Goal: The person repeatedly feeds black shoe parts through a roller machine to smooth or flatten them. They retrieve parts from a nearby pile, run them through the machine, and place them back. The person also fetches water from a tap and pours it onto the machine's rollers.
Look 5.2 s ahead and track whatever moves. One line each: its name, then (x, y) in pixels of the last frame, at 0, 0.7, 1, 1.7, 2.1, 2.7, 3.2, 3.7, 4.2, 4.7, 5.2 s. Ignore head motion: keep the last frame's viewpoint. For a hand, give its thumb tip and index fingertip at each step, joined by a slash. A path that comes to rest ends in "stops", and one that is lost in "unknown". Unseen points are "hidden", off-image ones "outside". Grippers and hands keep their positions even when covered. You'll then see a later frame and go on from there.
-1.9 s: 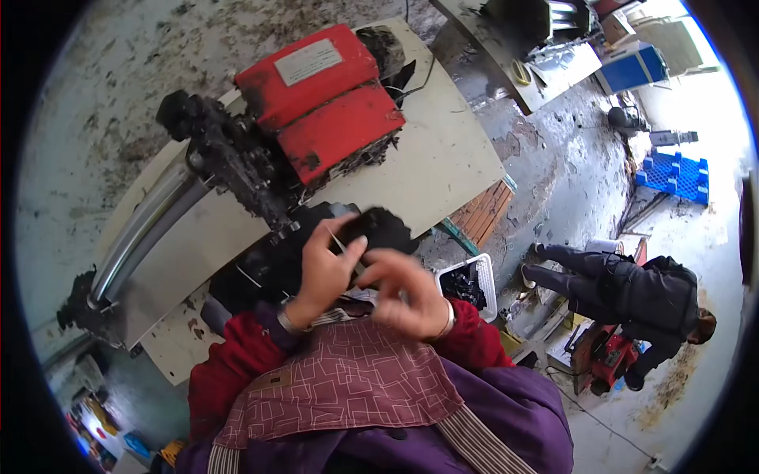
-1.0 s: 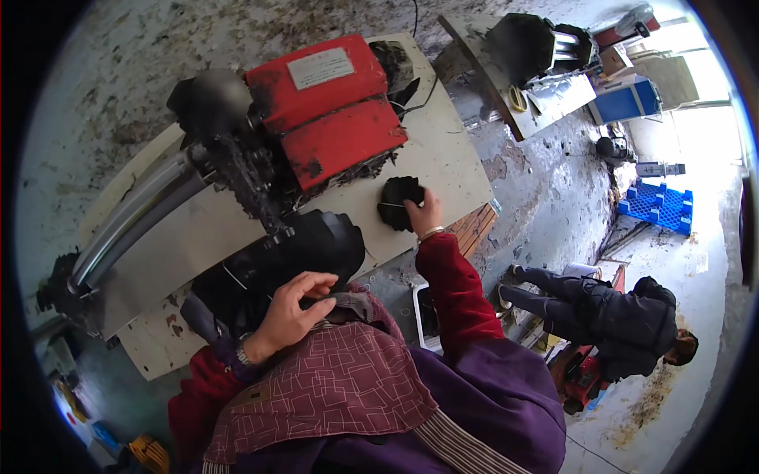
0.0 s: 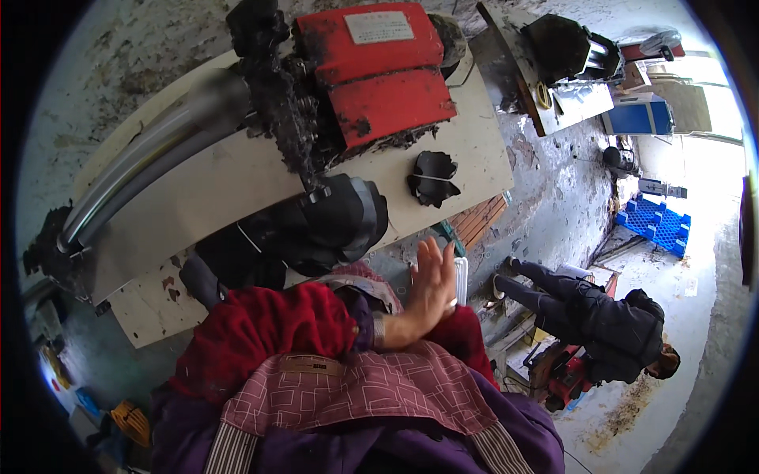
left hand: (426, 268)/(424, 245) (419, 256)/(427, 245) (432, 315)/(445, 303) (214, 304)/(200, 292) (248, 241)/(238, 213) (287, 270)/(285, 262) (278, 268)/(277, 260) (285, 257)/(289, 250) (283, 267)/(282, 252) (228, 275)/(222, 258) (304, 247)/(304, 233)
right hand: (451, 263)/(433, 243) (421, 245)/(424, 231) (454, 220)/(465, 209) (322, 255)/(318, 249) (257, 241)/(263, 235) (365, 219)/(351, 221) (410, 207)/(403, 214) (335, 234)/(335, 183) (317, 263)/(317, 241) (311, 223)/(322, 202) (386, 181)/(381, 167)

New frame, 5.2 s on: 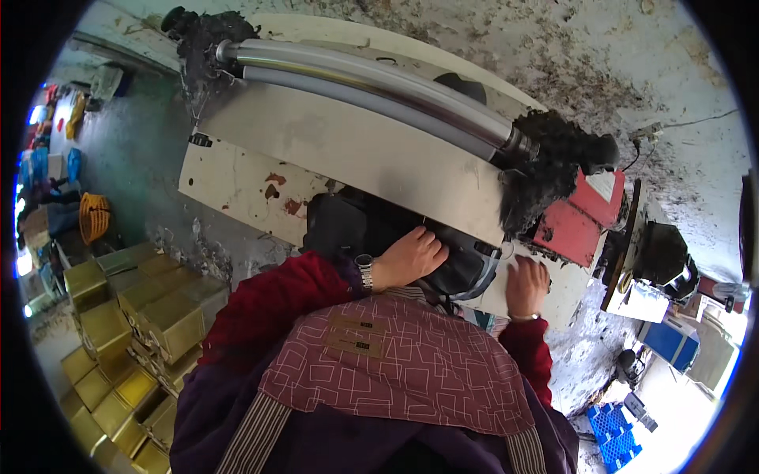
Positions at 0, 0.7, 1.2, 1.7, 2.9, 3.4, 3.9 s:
thin bunch of long black shoe parts: hidden (445, 276) (399, 180) (408, 148) (495, 208) (702, 180) (528, 14)
left hand: (428, 265)/(437, 255) (413, 272)/(418, 262) (378, 181)/(371, 163) (420, 276)/(432, 269) (503, 169)/(510, 146) (489, 63)/(480, 37) (440, 262)/(450, 253)
right hand: (515, 268)/(521, 258) (393, 63)/(403, 66) (418, 75)/(420, 75) outside (511, 305)/(514, 301) (712, 209)/(710, 184) outside

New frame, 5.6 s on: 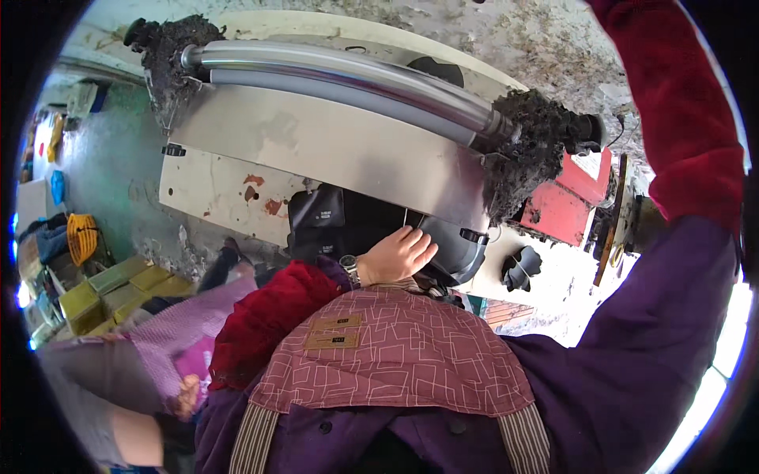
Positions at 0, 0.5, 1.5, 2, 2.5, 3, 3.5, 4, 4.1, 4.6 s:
thin bunch of long black shoe parts: hidden (408, 42) (377, 134) (439, 14) (399, 42) (460, 35) (557, 216) (502, 364) (494, 383) (501, 402)
long black shoe part: hidden hidden (406, 240) (376, 205) (358, 147) hidden hidden hidden hidden hidden
left hand: (422, 259)/(434, 245) (424, 257)/(430, 251) (425, 250)/(439, 237) (348, 213)/(342, 195) (333, 147)/(325, 102) outside (505, 285)/(528, 195) (507, 386)/(525, 379) (488, 392)/(504, 387) (506, 396)/(538, 384)
right hand: outside (418, 6)/outside outside outside (417, 63)/(404, 40) outside (484, 222)/(492, 220) (518, 327)/(519, 302) (495, 366)/(506, 335) (502, 450)/(536, 438)

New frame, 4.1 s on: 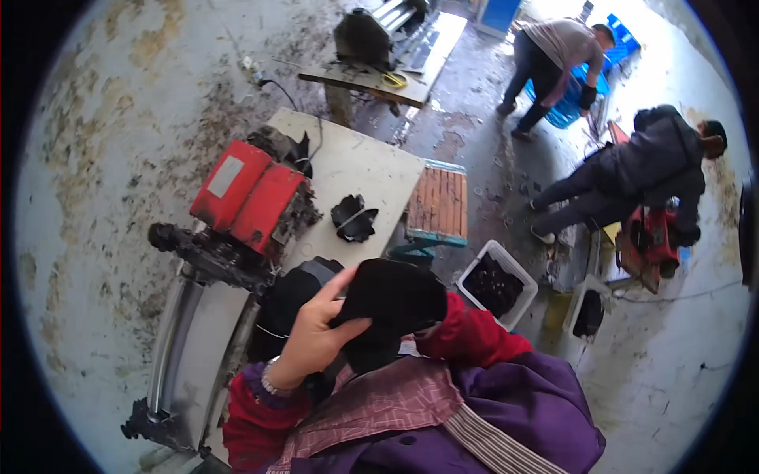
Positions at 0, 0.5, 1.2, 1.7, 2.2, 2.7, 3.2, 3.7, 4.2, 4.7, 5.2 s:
thin bunch of long black shoe parts: (389, 302) (478, 264) (464, 147) (458, 124) (493, 97) (473, 79) (464, 76) (480, 69) (534, 112) (557, 172) (383, 176)
left hand: (367, 325)/(373, 302) (478, 254)/(468, 211) (462, 141)/(442, 120) (458, 119)/(439, 106) (490, 88)/(474, 79) (468, 71)/(452, 65) (460, 59)/(447, 57) (481, 51)/(474, 52) (541, 102)/(538, 109) (577, 167)/(575, 181) (476, 220)/(454, 223)
right hand: (375, 296)/(349, 277) (540, 274)/(544, 213) (501, 136)/(502, 144) (529, 150)/(531, 157) (517, 142)/(519, 145) (479, 77)/(479, 78) outside outside (465, 46)/(451, 56) (554, 169)/(552, 182) (352, 150)/(347, 152)

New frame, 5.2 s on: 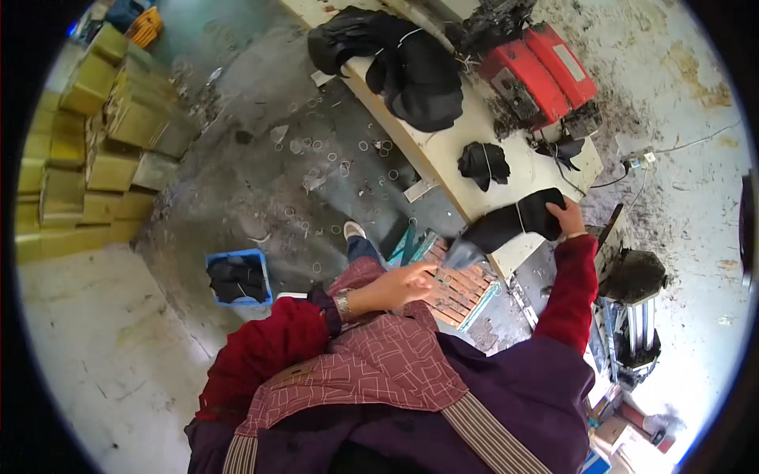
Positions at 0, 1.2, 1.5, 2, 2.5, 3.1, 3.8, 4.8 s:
thin bunch of long black shoe parts: (512, 223) (512, 188) stops
thin bunch of long black shoe parts: hidden hidden hidden hidden hidden (365, 32) outside outside
left hand: (427, 293)/(436, 266) (400, 41)/(422, 28) (398, 46)/(423, 34) (376, 16)/(381, 15) (349, 14)/(351, 12) (376, 44)/(398, 31) outside (383, 20)/(393, 17)
right hand: (549, 206)/(548, 201) (412, 38)/(415, 46) (421, 49)/(424, 55) (441, 76)/(430, 70) (424, 81)/(419, 85) (446, 70)/(457, 74) outside outside

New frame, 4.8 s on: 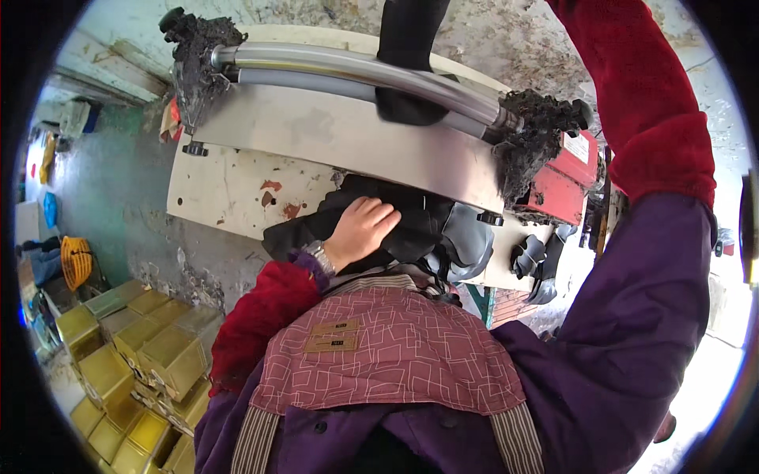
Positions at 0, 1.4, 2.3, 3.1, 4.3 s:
thin bunch of long black shoe parts: (409, 47) hidden (404, 97) (399, 134) (528, 131)
left hand: (387, 226)/(394, 215) (393, 237)/(396, 230) (389, 238)/(395, 226) (393, 132)/(377, 99) (651, 157)/(636, 105)

